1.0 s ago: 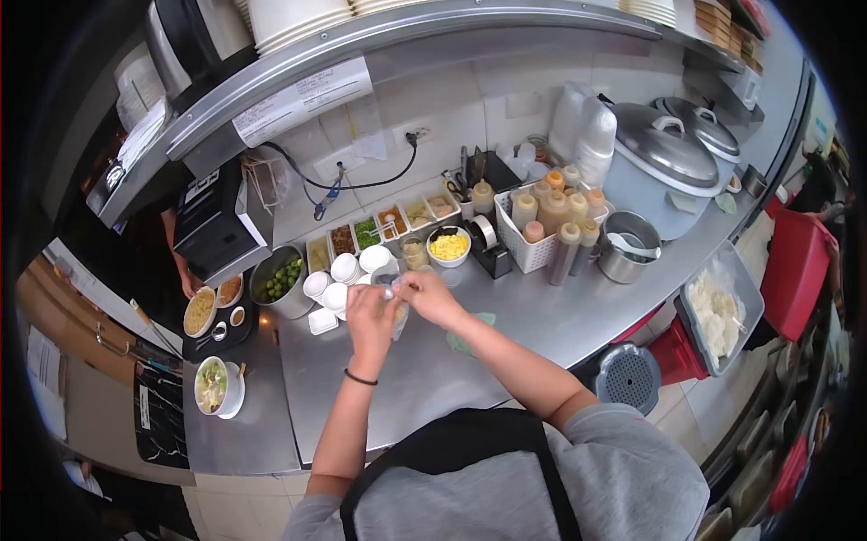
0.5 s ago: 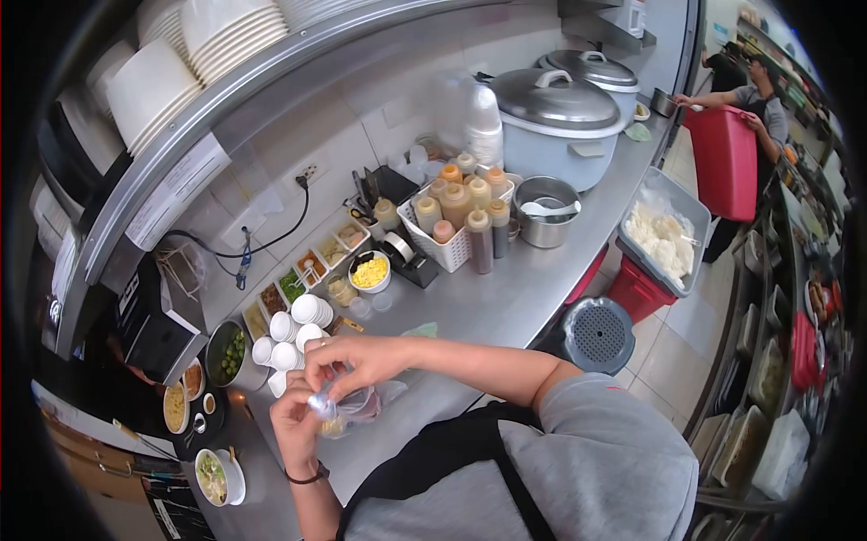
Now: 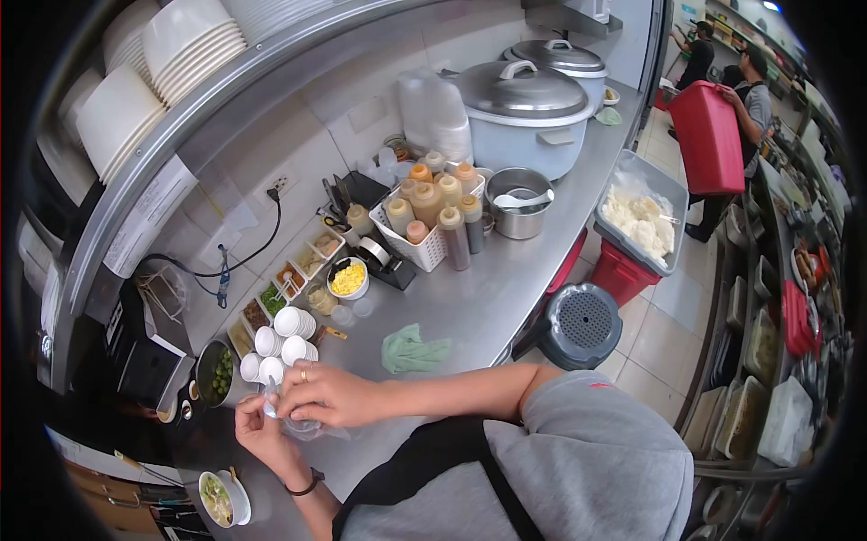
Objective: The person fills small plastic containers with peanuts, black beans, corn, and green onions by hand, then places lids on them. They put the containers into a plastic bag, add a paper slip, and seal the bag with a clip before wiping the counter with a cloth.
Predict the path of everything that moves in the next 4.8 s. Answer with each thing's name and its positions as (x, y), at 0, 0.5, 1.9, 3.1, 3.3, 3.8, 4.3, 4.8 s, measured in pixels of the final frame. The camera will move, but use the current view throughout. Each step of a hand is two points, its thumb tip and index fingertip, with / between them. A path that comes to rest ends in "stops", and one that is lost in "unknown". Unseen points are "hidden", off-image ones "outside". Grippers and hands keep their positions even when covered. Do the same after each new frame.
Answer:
clear plastic bag of small containers: (306, 426) (315, 434) (273, 430) stops
white printed paper slip: hidden hidden (247, 409) (285, 420) (292, 415) (307, 414) (316, 422) (301, 432)
strip of clear tape: hidden hidden hidden (385, 279) (390, 303) (313, 356) hidden hidden
left hand: (273, 396)/(266, 397) (284, 404)/(279, 397) (242, 416)/(237, 404) (274, 426)/(273, 415) (275, 419)/(277, 408) (286, 421)/(292, 409) (299, 441)/(294, 430) (277, 432)/(261, 422)
right hand: (296, 414)/(287, 402) (275, 393)/(273, 391) (334, 307)/(334, 301) (387, 275)/(385, 275) (392, 288)/(391, 291) (317, 359)/(321, 358) (298, 418)/(299, 410) (285, 433)/(285, 425)

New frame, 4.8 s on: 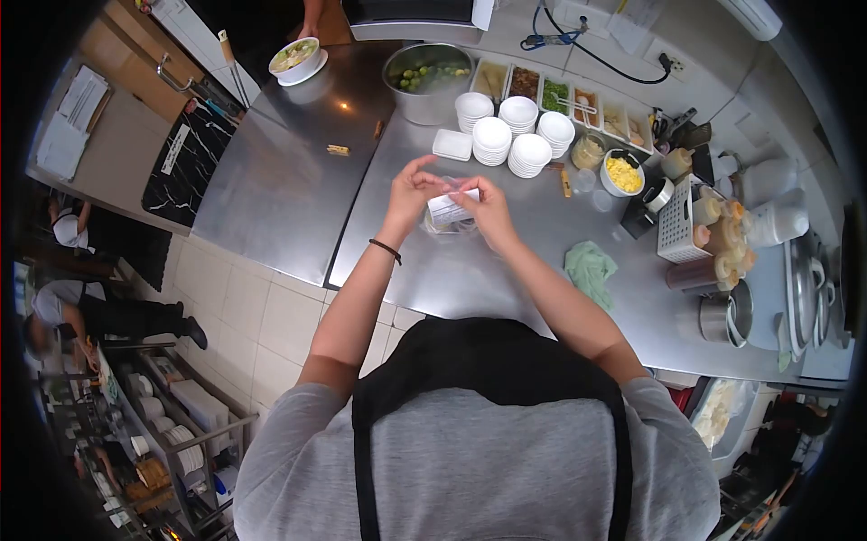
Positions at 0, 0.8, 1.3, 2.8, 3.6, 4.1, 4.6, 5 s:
clear plastic bag of small containers: (448, 222) (452, 223) (464, 181) (454, 173) stops
white printed paper slip: (452, 206) (453, 206) (463, 171) (465, 161) stops
green cleaning cloth: (591, 272) (591, 272) (593, 276) (418, 253) (515, 232) (515, 232) (516, 225) (553, 255)
yellow clothespin: (565, 183) (565, 183) (565, 183) (565, 183) (540, 205) (522, 220) (482, 204) (482, 204)
brown clothespin: (554, 166) (554, 166) (554, 166) hidden (547, 182) (515, 183) (462, 195) (462, 195)
yellow clothespin: (339, 150) (339, 150) (339, 150) (363, 116) (348, 178) (395, 190) (449, 204) (446, 204)
brown clothespin: (378, 128) (378, 128) (378, 128) hidden (355, 179) (397, 195) (463, 201) (463, 201)
left hand: (443, 183)/(437, 156) (450, 196)/(447, 163) (456, 161)/(449, 137) (375, 124)/(367, 123) (355, 182)/(351, 180) (397, 199)/(397, 202) (437, 212)/(438, 205) (439, 209)/(440, 206)
right hand: (451, 194)/(459, 188) (460, 188)/(463, 181) (593, 268)/(602, 250) (424, 262)/(404, 258) (560, 185)/(562, 180) (530, 198)/(536, 195) (528, 230)/(526, 222) (554, 264)/(551, 255)

